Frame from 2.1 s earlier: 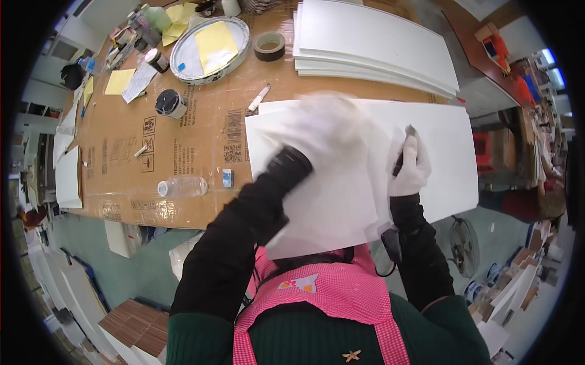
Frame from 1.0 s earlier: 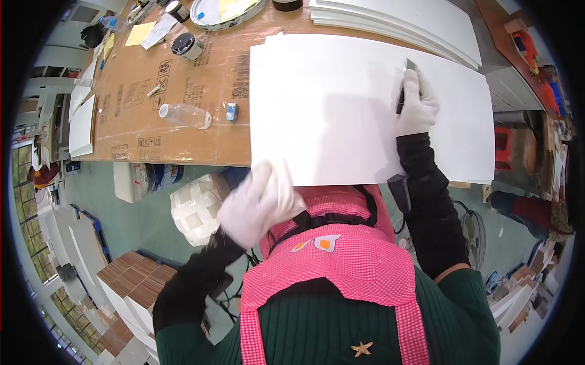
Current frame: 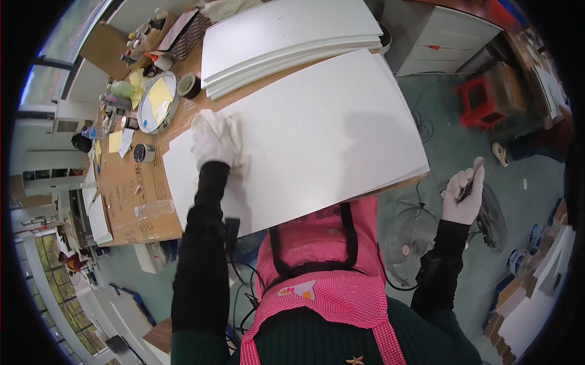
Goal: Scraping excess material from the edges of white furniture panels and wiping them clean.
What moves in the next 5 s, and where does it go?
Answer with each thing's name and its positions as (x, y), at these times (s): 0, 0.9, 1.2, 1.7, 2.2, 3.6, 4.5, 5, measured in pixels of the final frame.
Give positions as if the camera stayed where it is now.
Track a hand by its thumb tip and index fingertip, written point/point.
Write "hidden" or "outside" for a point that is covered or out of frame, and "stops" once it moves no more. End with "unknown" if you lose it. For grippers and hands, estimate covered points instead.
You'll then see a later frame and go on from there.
white wiping cloth: (227, 139) (384, 79) (405, 167) (185, 206) (181, 199) (128, 197) (132, 178) (130, 176)
black-handled scraper blade: (469, 182) (455, 205) (452, 194) (435, 108) (387, 74) (413, 40) (406, 22) (398, 18)
white panel with groove and drilled holes: (297, 141) (297, 141) (297, 141) (297, 141) (286, 152) (229, 109) (237, 89) (234, 79)
left hand: (228, 125)/(211, 116) (394, 88)/(388, 59) (410, 182)/(424, 163) (190, 190)/(177, 182) (173, 184)/(175, 180) (123, 187)/(117, 181) (124, 169)/(120, 165) (123, 169)/(119, 162)
right hand: (481, 170)/(475, 157) (467, 195)/(463, 186) (466, 181)/(458, 171) (428, 99)/(422, 102) (378, 74)/(385, 75) (432, 10)/(417, 25) outside outside

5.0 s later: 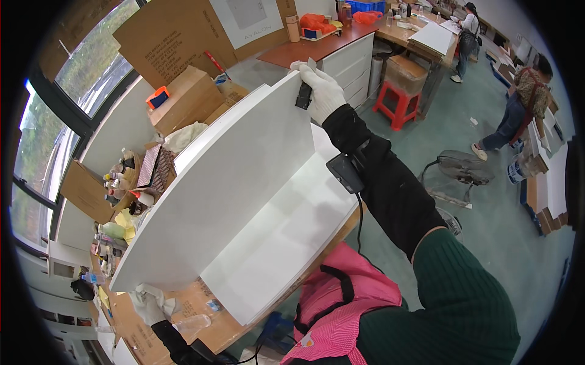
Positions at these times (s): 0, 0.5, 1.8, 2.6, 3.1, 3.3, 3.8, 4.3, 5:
white wiping cloth: (155, 299) (169, 307) (267, 294) (357, 181) (296, 162) (236, 221) (223, 316) (230, 317) (232, 334)
black-handled scraper blade: (305, 89) (332, 104) (414, 188) (409, 203) (402, 198) (380, 202) (252, 222) (191, 272) (310, 142)
white panel with groove and drilled holes: (224, 182) (232, 201) (287, 248) stops
left hand: (146, 293)/(139, 288) (159, 297)/(149, 291) (277, 295)/(252, 278) (368, 195)/(353, 165) (310, 159)/(282, 146) (239, 211)/(229, 211) (211, 308)/(210, 309) (228, 315)/(217, 309) (222, 324)/(212, 321)
right hand: (304, 66)/(293, 65) (319, 105)/(316, 79) (413, 166)/(407, 167) (403, 184)/(394, 192) (392, 197)/(385, 189) (369, 204)/(361, 201) (250, 221)/(253, 224) (191, 278)/(192, 272) (305, 143)/(307, 139)

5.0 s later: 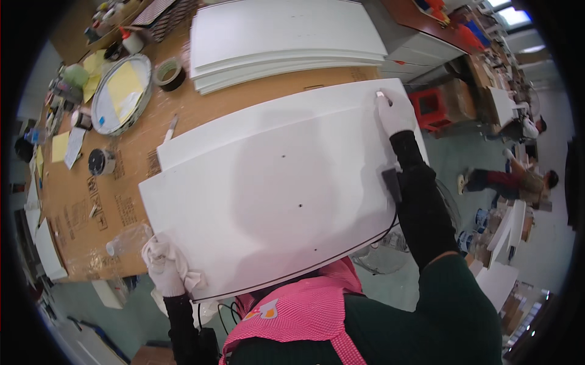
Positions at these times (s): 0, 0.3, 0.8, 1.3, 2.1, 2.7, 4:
white wiping cloth: (175, 263) (172, 261) (182, 255) (183, 254) (175, 265) (180, 255) (137, 212)
black-handled scraper blade: (384, 99) (397, 91) (254, 136) (157, 167) (383, 103) (134, 196) (380, 221)
left hand: (167, 247)/(154, 239) (163, 249)/(147, 240) (179, 247)/(167, 234) (181, 251)/(168, 238) (152, 260)/(144, 251) (177, 259)/(169, 246) (137, 200)/(137, 189)
right hand: (381, 95)/(381, 92) (395, 92)/(396, 87) (250, 141)/(239, 122) (152, 175)/(152, 169) (364, 97)/(367, 95) (132, 203)/(128, 195) (377, 217)/(381, 211)

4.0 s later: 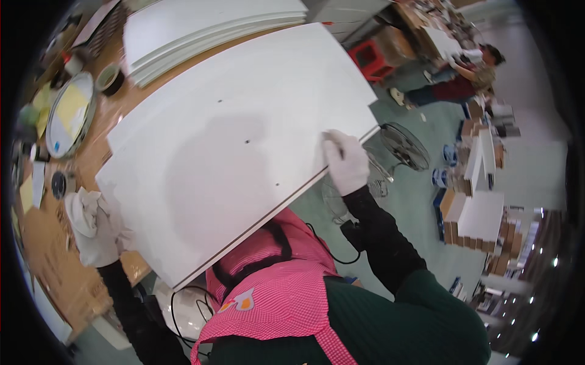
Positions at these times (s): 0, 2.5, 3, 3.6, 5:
white wiping cloth: (99, 217) (185, 97) (193, 56) (123, 66) (162, 165)
black-handled scraper blade: (335, 146) (394, 172) (406, 163) (321, 4) (304, 26)
white panel with groove and drilled holes: (238, 155) (316, 110) (305, 91) (224, 14) (204, 13)
left hand: (96, 205)/(94, 193) (198, 82)/(187, 85) (206, 39)/(193, 44) (131, 50)/(123, 57) (179, 182)/(167, 154)
right hand: (329, 143)/(333, 137) (400, 156)/(392, 160) (408, 140)/(406, 152) outside/(318, 2) (301, 29)/(302, 24)

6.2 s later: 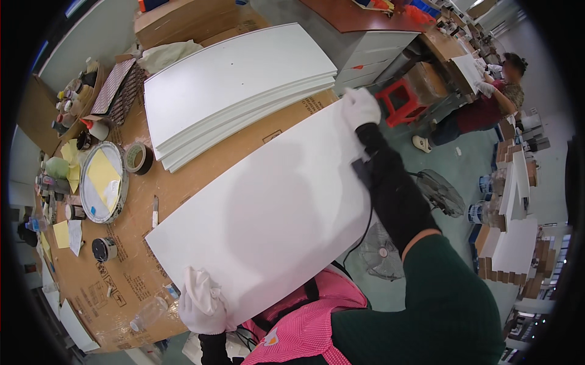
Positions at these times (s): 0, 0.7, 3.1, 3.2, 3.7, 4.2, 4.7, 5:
white wiping cloth: (205, 292) (208, 285) (342, 115) (350, 117) (360, 239) (248, 215) stops
black-handled scraper blade: (350, 99) (198, 223) (398, 154) (400, 155) (440, 174) (389, 166) stops
left hand: (210, 289)/(205, 276) (216, 286)/(207, 280) (363, 128)/(354, 103) (372, 126)/(365, 102) (358, 258)/(379, 234) (254, 231)/(240, 200) stops
right hand: (345, 98)/(346, 96) (197, 223)/(188, 213) (405, 146)/(406, 140) (405, 146)/(406, 140) (450, 161)/(445, 152) (388, 162)/(389, 156) stops

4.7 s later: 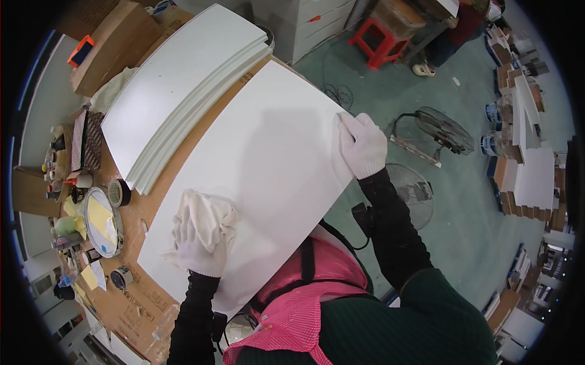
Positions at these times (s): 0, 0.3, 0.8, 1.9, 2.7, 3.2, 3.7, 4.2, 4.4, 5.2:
white wiping cloth: (209, 219) (209, 218) (210, 220) (363, 227) (242, 144) (242, 143) (280, 93) (342, 242) (262, 128) (294, 230)
black-handled scraper blade: (347, 128) (349, 125) (349, 124) (423, 151) (348, 126) (348, 125) (369, 126) (429, 163) (421, 160) (325, 111)
left hand: (216, 232)/(196, 210) (217, 232)/(196, 210) (218, 232)/(197, 209) (368, 228)/(360, 229) (253, 156)/(236, 140) (254, 155)/(237, 137) (293, 98)/(272, 77) (346, 253)/(346, 246) (289, 136)/(278, 117) (289, 245)/(302, 228)
right hand: (343, 121)/(344, 117) (344, 121)/(344, 115) (343, 121)/(342, 116) (433, 139)/(430, 131) (345, 124)/(343, 116) (344, 123)/(343, 114) (361, 120)/(360, 108) (438, 151)/(436, 144) (436, 152)/(434, 145) (324, 112)/(319, 103)

